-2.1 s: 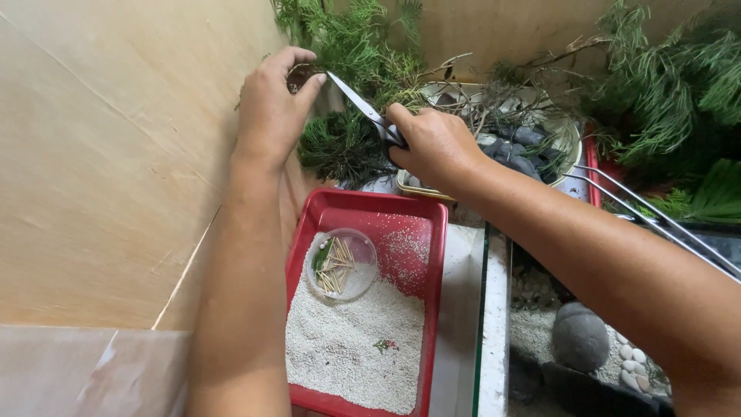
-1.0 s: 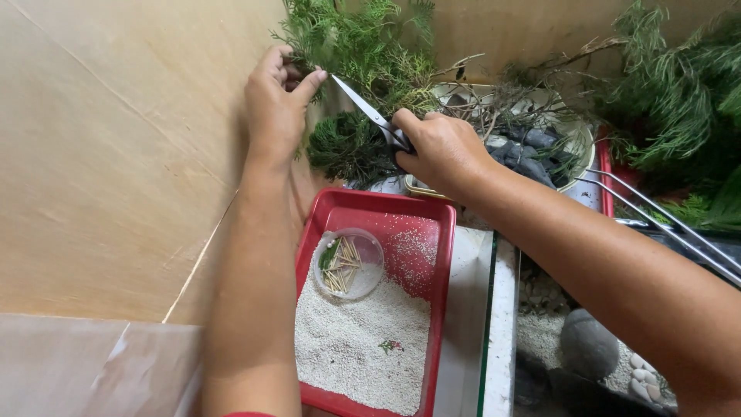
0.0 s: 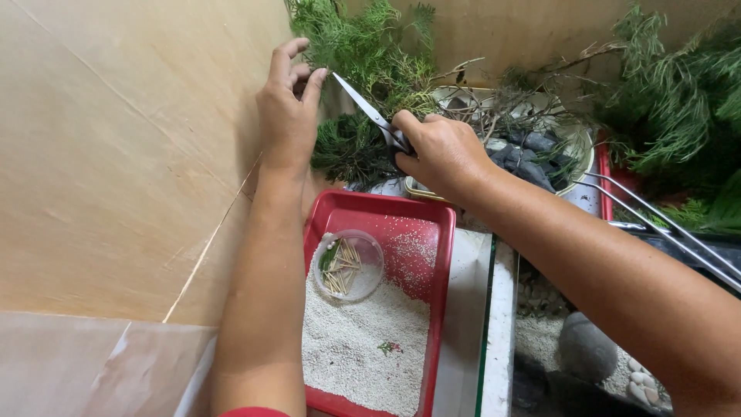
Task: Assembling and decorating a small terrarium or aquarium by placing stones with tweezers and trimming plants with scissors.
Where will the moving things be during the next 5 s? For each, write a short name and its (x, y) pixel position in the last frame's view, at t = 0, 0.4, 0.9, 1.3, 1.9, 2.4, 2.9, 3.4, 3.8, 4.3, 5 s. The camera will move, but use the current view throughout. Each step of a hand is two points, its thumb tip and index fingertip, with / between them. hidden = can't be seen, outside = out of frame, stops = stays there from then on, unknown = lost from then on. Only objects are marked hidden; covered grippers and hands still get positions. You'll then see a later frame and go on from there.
black-handled scissors: (384, 125) (392, 114) (397, 107) (391, 112) (392, 104) (394, 100) (394, 92) (372, 115) (372, 117) (373, 121) (372, 112)
green conifer branch: (357, 49) (357, 48) (359, 45) (359, 49) (358, 52) (346, 56) (346, 56) (346, 56) (360, 53) (364, 55) (365, 62)
left hand: (323, 71)/(308, 43) (326, 71)/(323, 51) (330, 72)/(329, 54) (331, 68)/(327, 55) (331, 71)/(333, 61) (250, 64)/(262, 53) (251, 132)/(257, 118) (279, 102)/(257, 70) (308, 102)/(299, 73) (298, 87)/(296, 80) (304, 79)/(298, 82)
right hand: (402, 156)/(402, 130) (409, 151)/(410, 122) (412, 143)/(419, 119) (409, 146)/(411, 120) (411, 140)/(416, 117) (408, 136)/(413, 111) (406, 137)/(418, 112) (400, 154)/(398, 123) (397, 154)/(396, 121) (401, 153)/(400, 127) (404, 137)/(401, 121)

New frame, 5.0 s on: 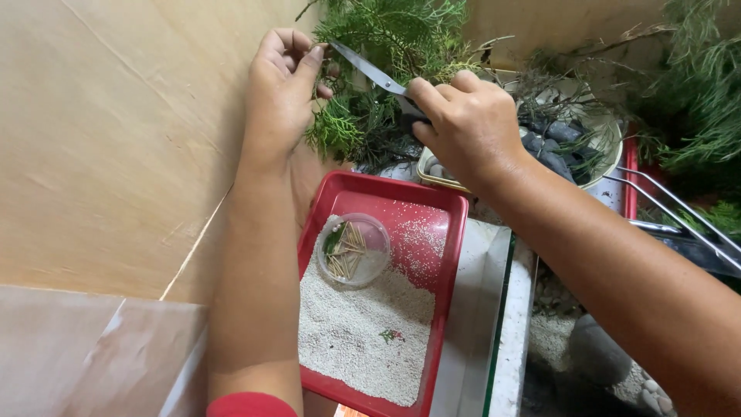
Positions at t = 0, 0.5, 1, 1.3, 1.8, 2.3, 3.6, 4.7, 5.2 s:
black-handled scissors: (394, 87) (393, 86) (391, 86) (390, 88) (387, 91) (391, 73) (555, 237) stops
long metal tweezers: (692, 225) (692, 225) (692, 225) (692, 225) (692, 225) (692, 225) (692, 225) outside (714, 305)
green conifer branch: (388, 30) (390, 26) (391, 25) (391, 25) (365, 57) stops
left hand: (320, 47)/(312, 49) (318, 50)/(319, 38) (323, 52)/(327, 39) (334, 47)/(329, 40) (290, 33)/(301, 54) (274, 102)/(278, 90) (504, 305)/(518, 297) (629, 382)/(625, 365) (628, 395)/(621, 374)
right hand: (424, 118)/(423, 99) (425, 115)/(424, 101) (422, 122)/(423, 102) (428, 115)/(424, 105) (430, 113)/(420, 108) (441, 97)/(432, 71) (732, 236)/(740, 195) outside outside

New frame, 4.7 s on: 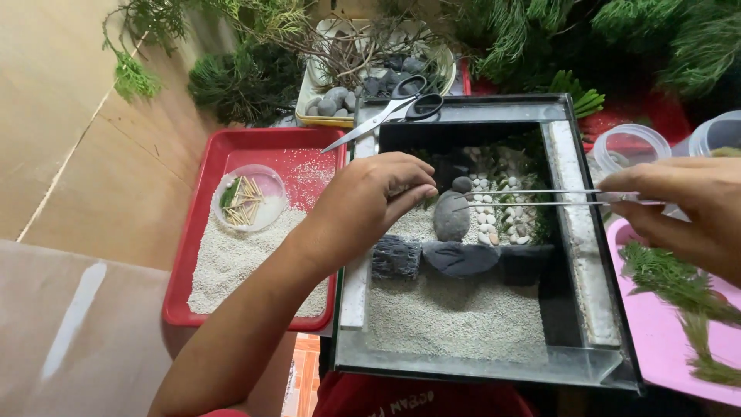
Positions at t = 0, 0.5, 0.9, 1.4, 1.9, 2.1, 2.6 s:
long metal tweezers: (579, 197) (555, 190) (547, 190) stops
left hand: (435, 193)/(436, 186) (439, 206)/(439, 199) (439, 207)/(435, 202) stops
right hand: (608, 219)/(602, 191) (584, 194)/(570, 182) (568, 196)/(556, 183) stops

